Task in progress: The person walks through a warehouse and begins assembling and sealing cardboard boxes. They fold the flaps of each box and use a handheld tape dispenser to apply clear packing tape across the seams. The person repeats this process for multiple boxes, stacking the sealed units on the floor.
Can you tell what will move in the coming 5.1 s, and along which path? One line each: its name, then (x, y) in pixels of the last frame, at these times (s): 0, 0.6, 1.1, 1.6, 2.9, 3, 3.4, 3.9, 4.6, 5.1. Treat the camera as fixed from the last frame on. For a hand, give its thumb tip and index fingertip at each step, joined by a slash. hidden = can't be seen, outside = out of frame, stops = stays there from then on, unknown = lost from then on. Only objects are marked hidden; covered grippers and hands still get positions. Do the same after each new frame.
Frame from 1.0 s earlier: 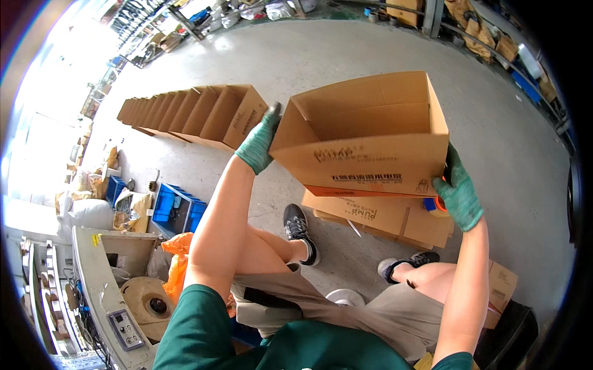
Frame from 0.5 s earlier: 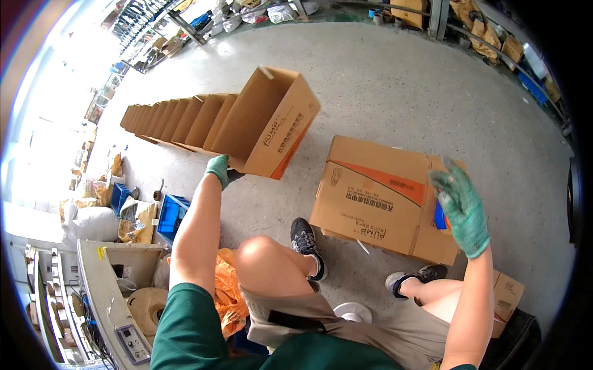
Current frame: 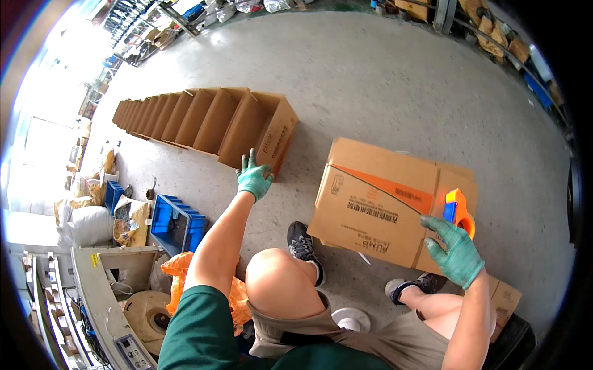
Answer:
cardboard box with orange stripe: (391, 203) (389, 206) (389, 208) (369, 166) (423, 216) (423, 216) (410, 211) (401, 213) (387, 218) (385, 223)
blue and orange tape dispenser: (458, 215) (451, 206) (452, 208) (448, 242) (463, 273) (463, 273) (463, 273) (463, 273) (499, 227) (519, 187)
left hand: (268, 175)/(268, 168) (321, 178)/(319, 180) (336, 168)/(328, 156) (246, 146)/(247, 130) (326, 211)/(334, 180) (333, 195)/(333, 172) (339, 175)/(310, 122) (322, 160)/(323, 136) (330, 155)/(335, 134) (328, 165)/(331, 139)
right hand: (429, 243)/(427, 220) (444, 232)/(439, 215) (441, 225)/(441, 209) (446, 225)/(453, 216) (458, 199)/(452, 189) (470, 190)/(467, 177) (481, 169)/(480, 162) (449, 199)/(461, 173) (474, 203)/(469, 195) (540, 186)/(535, 160)

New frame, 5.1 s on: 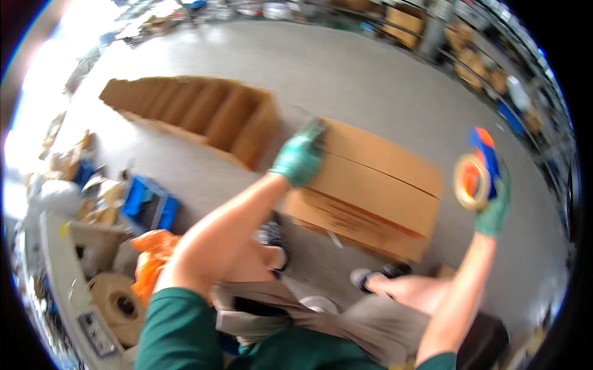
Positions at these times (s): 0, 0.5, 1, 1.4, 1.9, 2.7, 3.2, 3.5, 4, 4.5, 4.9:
cardboard box with orange stripe: (371, 183) (379, 182) (371, 181) (371, 181) (371, 181) (371, 181) (383, 185) (390, 180) (406, 183) (404, 183) (381, 179)
blue and orange tape dispenser: (477, 172) (426, 180) (427, 181) (430, 181) (425, 180) (410, 178) (419, 179) (477, 213) (462, 216) (440, 215) (432, 225)
left hand: (320, 146)/(327, 126) (321, 146)/(327, 125) (368, 157)/(371, 177) (388, 158)/(402, 184) (375, 147)/(371, 152) (303, 142)/(306, 149) (333, 135)/(339, 131) (327, 136)/(334, 129) (335, 148)/(330, 130) (339, 149)/(335, 129) (341, 153)/(334, 129)
right hand: (497, 177)/(494, 160) (437, 172)/(428, 161) (445, 175)/(433, 161) (448, 175)/(436, 159) (441, 178)/(425, 159) (424, 177)/(414, 160) (426, 174)/(414, 157) (485, 214)/(479, 199) (455, 217)/(453, 201) (423, 205)/(419, 205) (438, 164)/(439, 156)

